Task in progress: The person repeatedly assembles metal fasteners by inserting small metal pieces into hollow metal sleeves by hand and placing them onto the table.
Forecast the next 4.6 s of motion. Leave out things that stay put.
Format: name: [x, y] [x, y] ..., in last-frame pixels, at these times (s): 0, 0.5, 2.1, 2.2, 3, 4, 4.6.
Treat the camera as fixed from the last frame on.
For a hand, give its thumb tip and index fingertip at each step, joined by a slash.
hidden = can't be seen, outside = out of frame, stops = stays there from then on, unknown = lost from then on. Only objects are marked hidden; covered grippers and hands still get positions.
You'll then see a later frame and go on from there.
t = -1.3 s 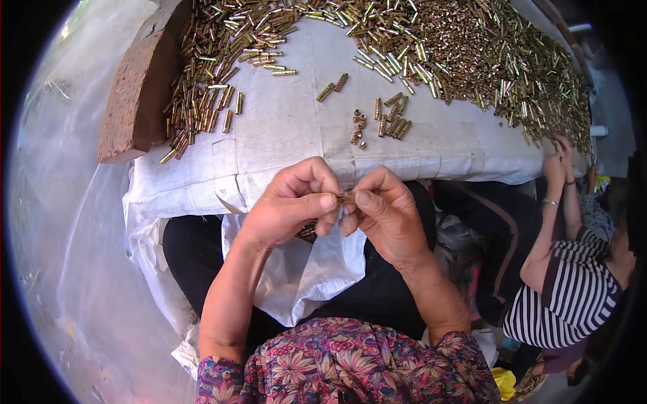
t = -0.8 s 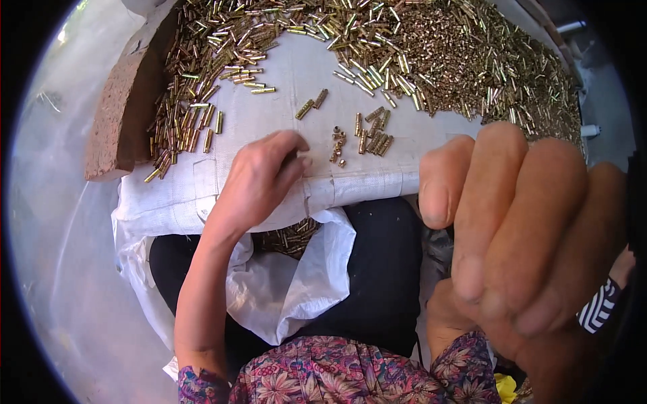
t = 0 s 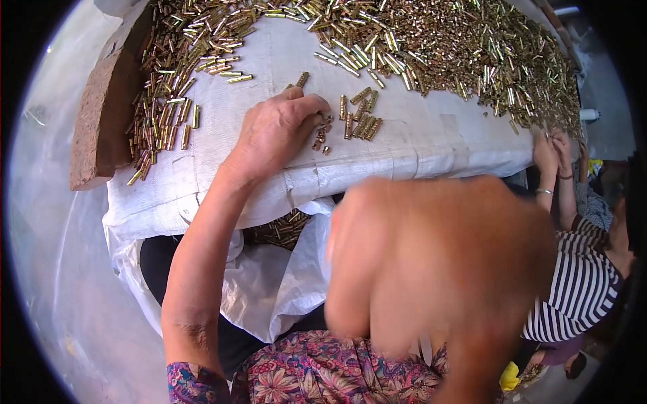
brass-colored metal sleeve: [302, 80] [302, 80] [302, 80] [302, 80] [311, 81] [334, 165] [306, 195]
small metal cone nut: hidden hidden hidden hidden [291, 157] [314, 167] [294, 196]
left hand: [320, 117]/[328, 108] [312, 117]/[312, 111] [308, 252]/[309, 236] [309, 254]/[312, 239] [293, 167]/[288, 156] [303, 166]/[308, 166] [283, 189]/[288, 190]
right hand: [437, 195]/[440, 198] [350, 106]/[357, 96] [327, 219]/[329, 223] [330, 220]/[331, 224] [328, 84]/[319, 75] [359, 149]/[357, 150] [335, 181]/[333, 183]

